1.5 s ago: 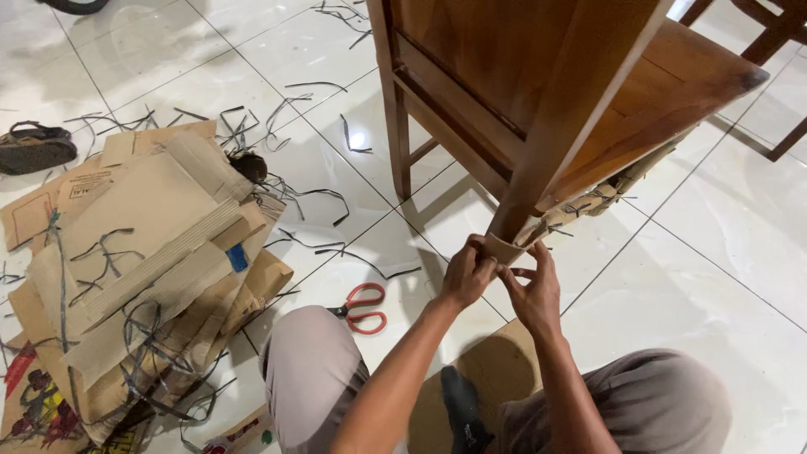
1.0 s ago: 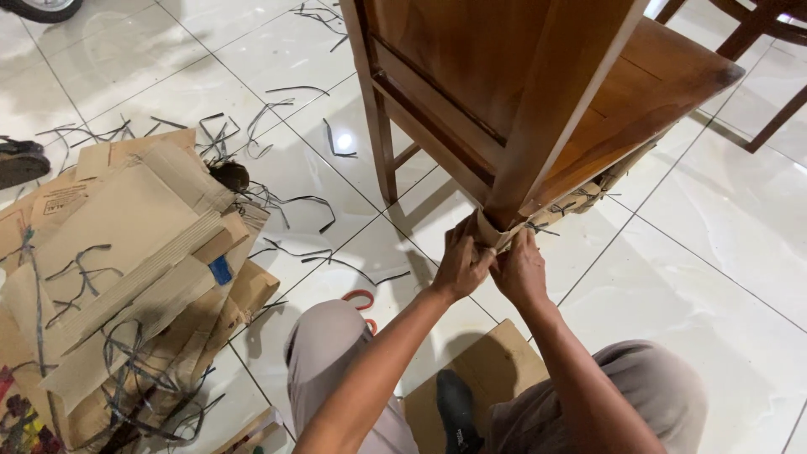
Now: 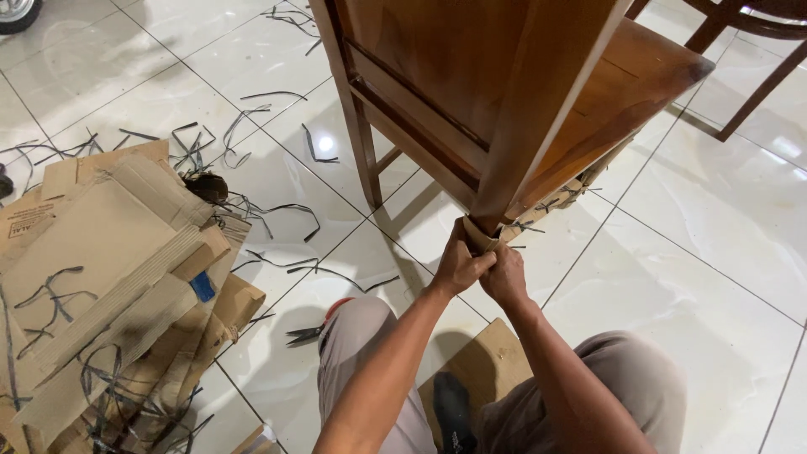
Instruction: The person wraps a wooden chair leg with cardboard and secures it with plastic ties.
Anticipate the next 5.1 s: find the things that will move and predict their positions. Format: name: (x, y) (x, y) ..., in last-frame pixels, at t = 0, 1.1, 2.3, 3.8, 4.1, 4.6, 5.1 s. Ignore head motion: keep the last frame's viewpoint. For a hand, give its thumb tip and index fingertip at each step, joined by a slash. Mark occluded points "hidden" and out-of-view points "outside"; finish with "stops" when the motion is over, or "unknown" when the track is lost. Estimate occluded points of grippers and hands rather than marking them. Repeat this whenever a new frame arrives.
brown cardboard sleeve: (480, 236) (475, 241) (470, 255) (480, 245) (479, 238) stops
left hand: (494, 256)/(482, 231) (486, 255)/(450, 217) (398, 304)/(395, 303) (491, 256)/(467, 224) (490, 235)/(482, 223) (488, 243)/(480, 234) (464, 212)/(475, 215)
right hand: (479, 255)/(482, 258) (472, 255)/(491, 243) (455, 317)/(462, 315) (478, 246)/(499, 234) (471, 243)/(490, 232) (473, 241)/(493, 235) (466, 253)/(477, 241)

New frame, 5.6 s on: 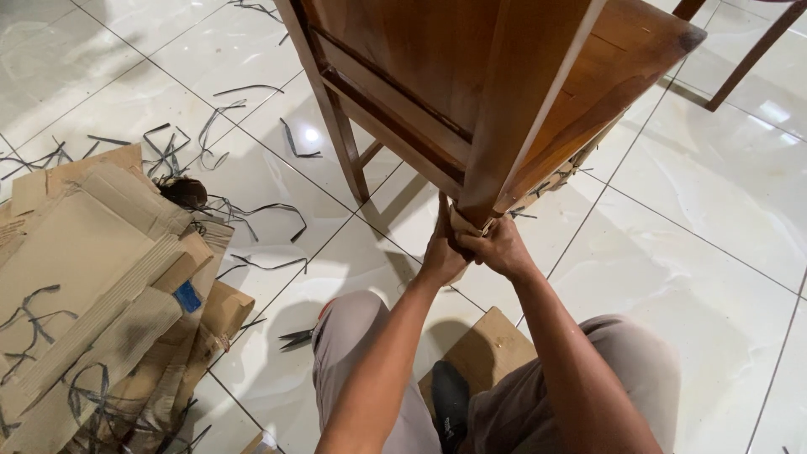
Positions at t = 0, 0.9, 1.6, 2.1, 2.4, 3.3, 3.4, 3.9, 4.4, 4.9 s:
black plastic tie: hidden hidden hidden hidden (463, 244) (472, 248) (473, 249) (477, 263) (473, 251) (469, 254)
left hand: (468, 221)/(449, 191) (452, 199)/(463, 208) (443, 226)/(446, 229) (464, 248)/(465, 241) (472, 249)/(475, 250) (483, 253)/(484, 259) (483, 255)/(486, 261) (484, 265)/(484, 266) (480, 268)/(482, 267) (468, 260)/(468, 253)
right hand: (461, 241)/(466, 243) (460, 242)/(462, 243) (459, 240)/(467, 237) (471, 242)/(477, 225) (479, 249)/(489, 228) (487, 267)/(481, 258) (486, 270)/(480, 263) (480, 290)/(471, 279) (480, 247)/(481, 248) (480, 250)/(478, 253)

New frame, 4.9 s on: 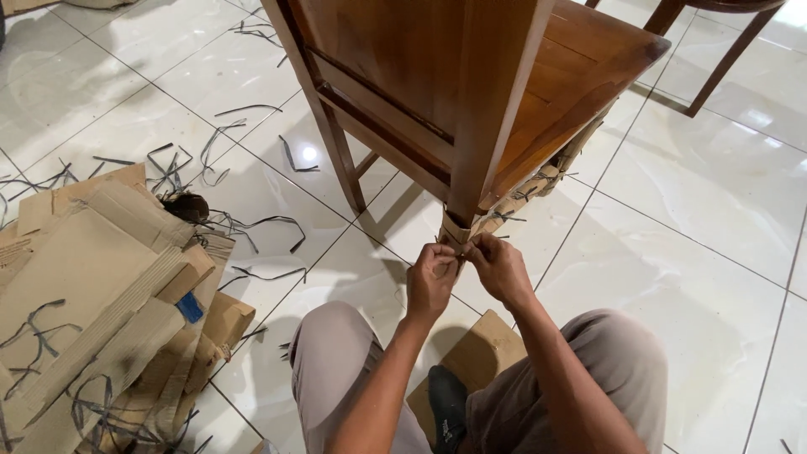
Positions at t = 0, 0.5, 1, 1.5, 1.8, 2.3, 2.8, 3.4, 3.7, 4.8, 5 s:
black plastic tie: (458, 256) (460, 250) (456, 247) (456, 248) (457, 246) (455, 247) (456, 245) (452, 234) (455, 238) stops
left hand: (456, 262)/(456, 255) (454, 254)/(453, 259) (435, 239)/(448, 246) (452, 243)/(452, 247) (453, 244)/(453, 246) (449, 242)/(450, 245) (451, 244)/(450, 244) (444, 227)/(441, 234) stops
right hand: (467, 252)/(466, 255) (468, 259)/(463, 254) (466, 255)/(464, 258) (465, 256)/(464, 259) (461, 251)/(466, 249) (458, 255)/(454, 252) (459, 257)/(460, 252) (480, 249)/(475, 245) (476, 255)/(470, 248) (479, 251)/(474, 245) (480, 248)/(480, 237)

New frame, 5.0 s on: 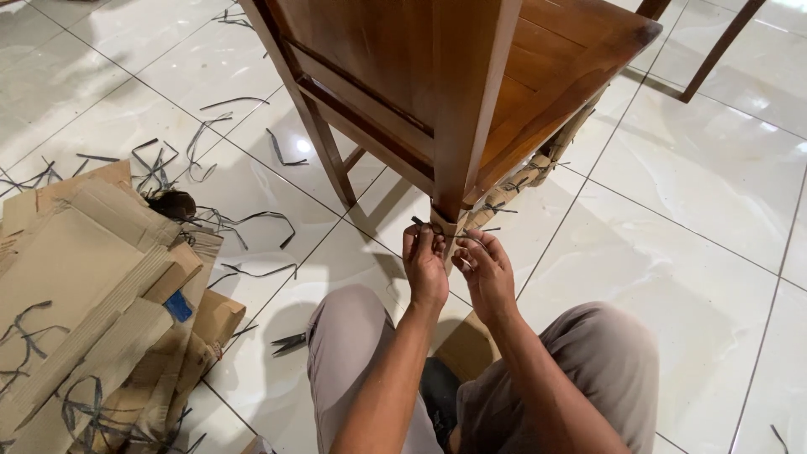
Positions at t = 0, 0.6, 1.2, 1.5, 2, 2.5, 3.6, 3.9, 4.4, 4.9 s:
left hand: (429, 222)/(430, 228) (425, 228)/(425, 232) (428, 217)/(429, 224) (433, 225)/(435, 233) (430, 227)/(430, 228) (431, 225)/(432, 226) (450, 234)/(443, 234) (448, 233)/(439, 233) (447, 234)/(449, 234) (450, 238)/(455, 237)
right hand: (470, 243)/(470, 232) (479, 225)/(468, 230) (477, 207)/(470, 215) (467, 214)/(463, 223) (465, 223)/(462, 227) (461, 241)/(462, 243) (460, 241)/(464, 242) (460, 243)/(464, 242) (462, 255)/(458, 248) (462, 244)/(455, 245)

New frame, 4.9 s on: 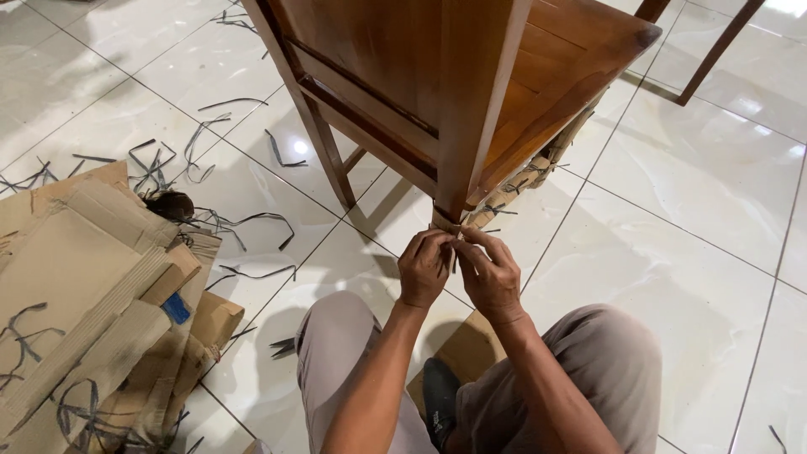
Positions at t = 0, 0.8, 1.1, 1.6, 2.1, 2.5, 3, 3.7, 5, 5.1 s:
left hand: (449, 239)/(454, 239) (445, 243)/(451, 235) (443, 241)/(447, 232) (442, 241)/(444, 231) (442, 242)/(441, 232) (443, 245)/(440, 242) (445, 246)/(446, 246) (431, 235)/(432, 236) (439, 235)/(435, 241) (441, 236)/(437, 240)
right hand: (462, 246)/(454, 246) (459, 243)/(459, 245) (455, 241)/(454, 240) (456, 242)/(452, 241) (453, 247)/(450, 243) (454, 248)/(452, 244) (453, 250)/(450, 244) (463, 250)/(464, 250) (456, 261)/(458, 279) (457, 261)/(458, 280)

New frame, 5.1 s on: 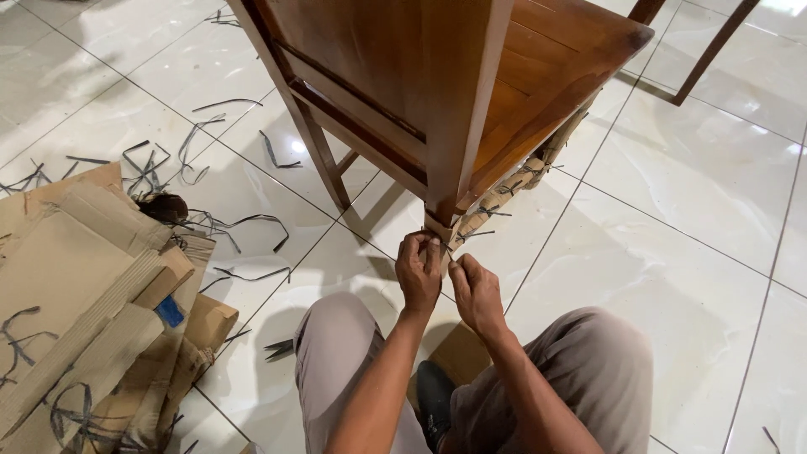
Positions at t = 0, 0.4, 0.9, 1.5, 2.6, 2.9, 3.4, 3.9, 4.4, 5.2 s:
black plastic tie: (267, 217) (267, 217) (267, 217) (267, 217) (267, 217) (267, 217) (267, 217) (301, 235) (381, 273) (433, 287)
left hand: (437, 238)/(433, 242) (421, 244)/(429, 251) (430, 277)/(430, 278) (392, 310)/(392, 312) (358, 303)/(359, 300) (339, 286)/(334, 283) (318, 269)/(308, 255) (339, 275)/(342, 271) (403, 325)/(405, 320) (439, 282)/(437, 284)
right hand: (453, 263)/(454, 282) (447, 277)/(452, 297) (428, 304)/(435, 314) (404, 327)/(403, 328) (369, 320)/(367, 318) (352, 308)/(349, 298) (366, 325)/(361, 294) (361, 298)/(364, 288) (404, 269)/(403, 274) (442, 301)/(443, 303)

